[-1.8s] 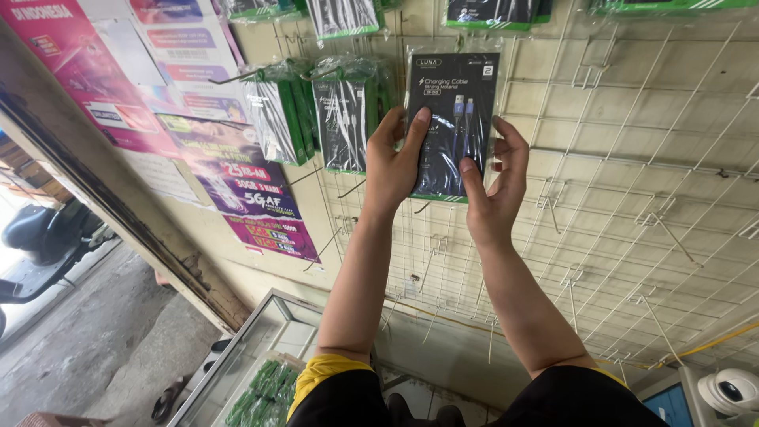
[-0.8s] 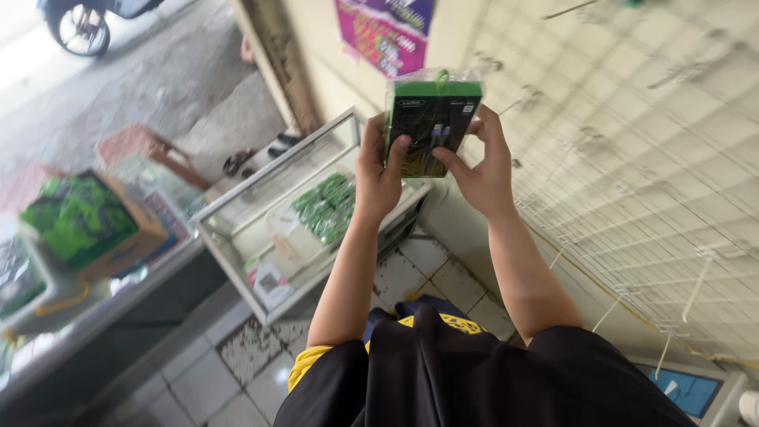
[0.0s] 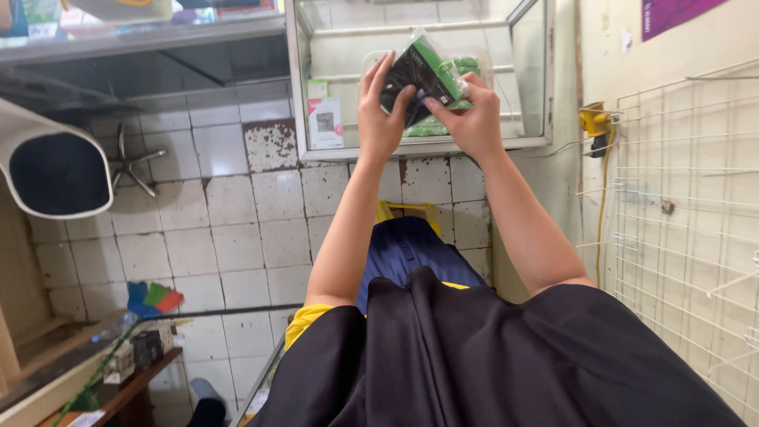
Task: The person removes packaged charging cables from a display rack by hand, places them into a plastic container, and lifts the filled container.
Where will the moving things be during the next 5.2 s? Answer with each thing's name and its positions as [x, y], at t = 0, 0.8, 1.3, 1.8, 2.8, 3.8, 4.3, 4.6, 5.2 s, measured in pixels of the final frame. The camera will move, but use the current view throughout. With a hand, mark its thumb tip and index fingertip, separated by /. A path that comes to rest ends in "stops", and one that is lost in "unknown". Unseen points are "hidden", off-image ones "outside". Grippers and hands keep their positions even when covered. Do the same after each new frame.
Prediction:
black and green cable packs with blue cable picture: [419, 83] [385, 92] [386, 95] [394, 97] [374, 128] stops
left hand: [410, 88]/[391, 57] [392, 104]/[379, 94] [390, 107]/[380, 96] [395, 115]/[387, 99] [438, 124]/[444, 107] outside outside outside outside
right hand: [427, 104]/[429, 91] [387, 113]/[391, 97] [393, 101]/[382, 93] [406, 103]/[406, 99] [472, 126]/[474, 110] outside outside outside outside

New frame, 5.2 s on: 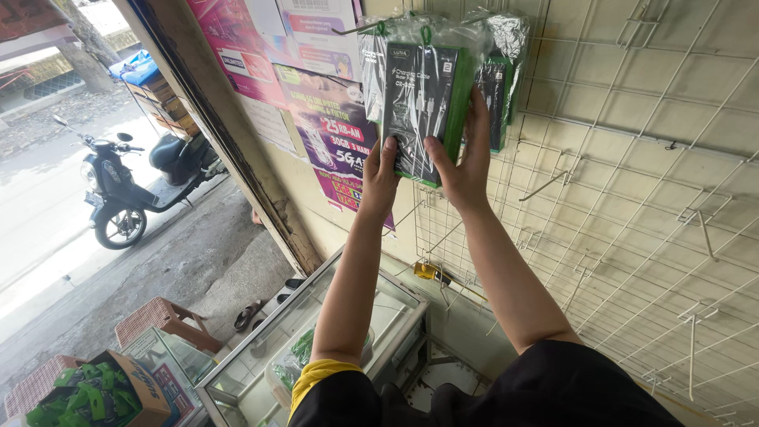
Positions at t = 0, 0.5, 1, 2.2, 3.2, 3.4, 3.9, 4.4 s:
stack of black and green charging cable packs: [421, 111] [422, 107] [392, 105] [396, 308] [351, 352] [348, 345] [358, 345] [360, 373]
left hand: [388, 139]/[405, 131] [384, 136]/[402, 128] [352, 134]/[374, 129] [366, 283]/[371, 268] [388, 365]/[376, 365] [389, 367]/[377, 369] [390, 368]/[378, 374] [395, 372]/[382, 371]
right hand: [430, 140]/[478, 85] [430, 138]/[477, 84] [404, 117]/[441, 54] [404, 292]/[416, 250] [402, 352]/[400, 343] [401, 353]/[400, 346] [403, 357]/[407, 347] [412, 351]/[415, 339]

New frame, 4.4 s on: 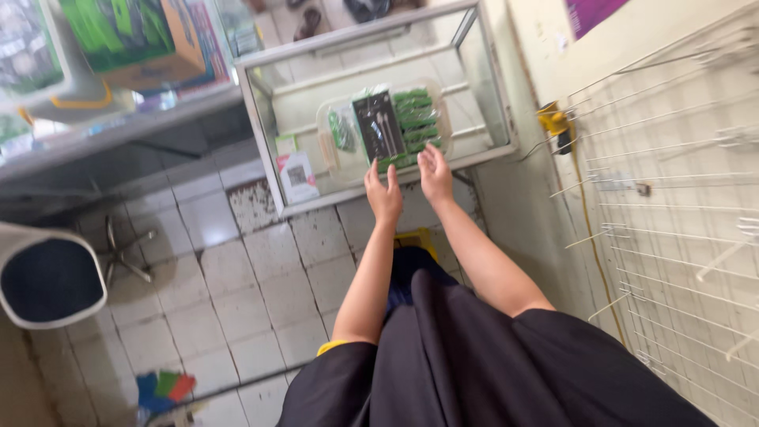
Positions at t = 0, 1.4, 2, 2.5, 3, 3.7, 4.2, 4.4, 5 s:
left hand: [391, 167]/[375, 160] outside outside outside outside outside outside outside outside
right hand: [419, 154]/[427, 143] outside outside outside outside unknown

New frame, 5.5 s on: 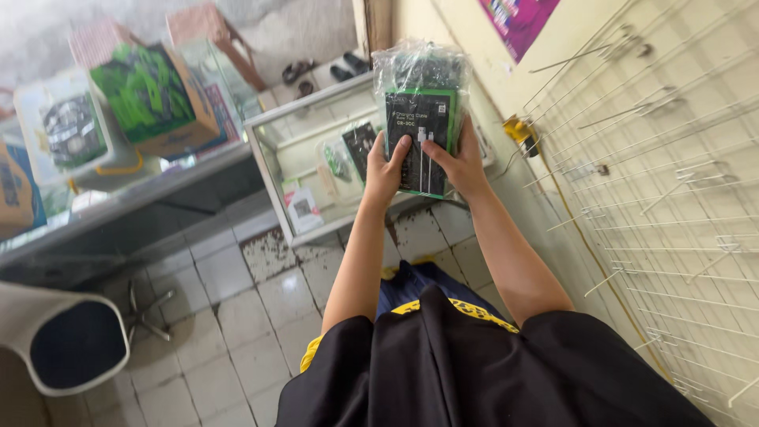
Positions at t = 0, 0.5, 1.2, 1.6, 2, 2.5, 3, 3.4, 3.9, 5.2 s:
charging cable packs in loose clear bags: [421, 139] [414, 174] [396, 147] [399, 149] [387, 150] [387, 150] [387, 150] hidden hidden hidden
left hand: [407, 137]/[405, 129] [409, 185]/[402, 186] [414, 184]/[392, 173] [414, 185]/[401, 176] [411, 182]/[404, 173] [407, 140]/[404, 127] [405, 48]/[403, 33] outside outside outside
right hand: [427, 142]/[441, 108] [427, 189]/[439, 161] [411, 160]/[414, 151] [409, 163]/[423, 149] [433, 166]/[446, 154] [448, 134]/[458, 117] [420, 67]/[433, 35] outside outside outside

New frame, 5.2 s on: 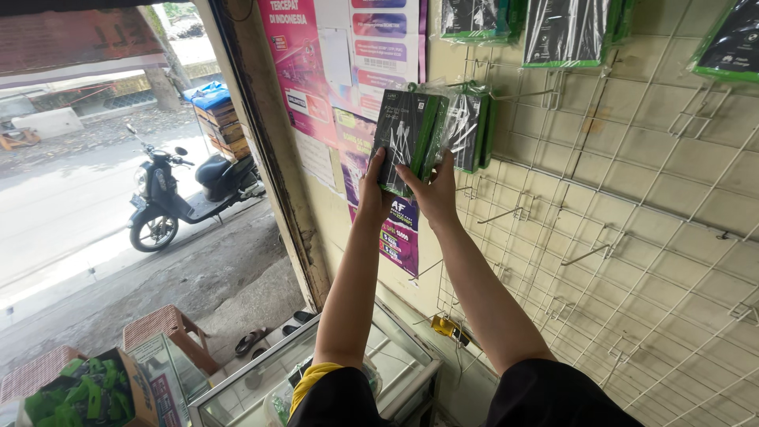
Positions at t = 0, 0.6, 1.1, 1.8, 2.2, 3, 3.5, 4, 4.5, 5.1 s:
stack of black and green charging cable packs: [407, 140] [384, 168] [379, 272] [402, 373] [414, 394] [406, 391] [392, 412] stops
left hand: [379, 153]/[392, 151] [362, 170]/[375, 168] [365, 249]/[374, 244] [394, 378]/[384, 359] [410, 413]/[396, 400] [408, 418]/[391, 414] [409, 421]/[389, 412] [407, 402]/[394, 384] [405, 313]/[399, 293] [436, 180]/[425, 165]
right hand: [400, 167]/[428, 144] [383, 195]/[411, 167] [388, 273]/[421, 240] [425, 364]/[428, 347] [432, 395]/[429, 388] [421, 405]/[428, 396] [434, 410]/[446, 393] [432, 398]/[441, 375] [437, 325]/[448, 300] [474, 175]/[501, 153]

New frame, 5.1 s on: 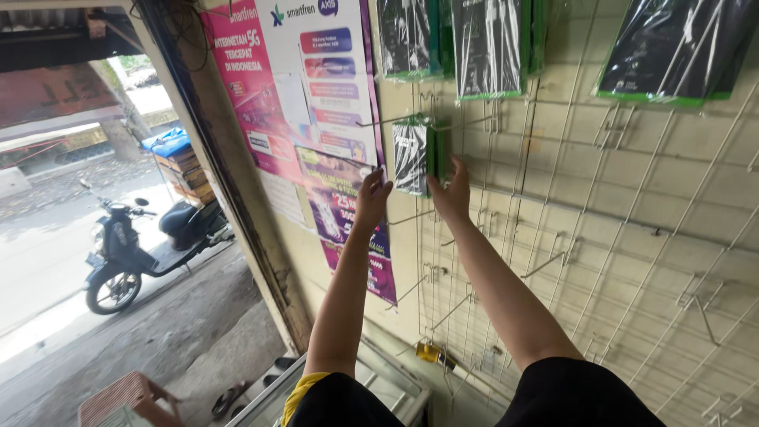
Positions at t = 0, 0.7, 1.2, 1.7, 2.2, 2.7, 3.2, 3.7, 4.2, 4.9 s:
stack of black and green charging cable packs: [414, 158] [423, 162] [409, 168] [367, 186] [269, 337] outside outside outside outside outside
left hand: [391, 181]/[382, 167] [404, 163]/[391, 160] [392, 165]/[399, 171] [369, 166]/[378, 176] [359, 232]/[339, 196] [349, 366]/[340, 335] outside outside outside outside
right hand: [427, 176]/[452, 154] [414, 176]/[432, 163] [404, 183]/[420, 167] [383, 186]/[400, 167] [374, 259]/[389, 233] [360, 379]/[370, 350] outside/[385, 419] outside outside outside

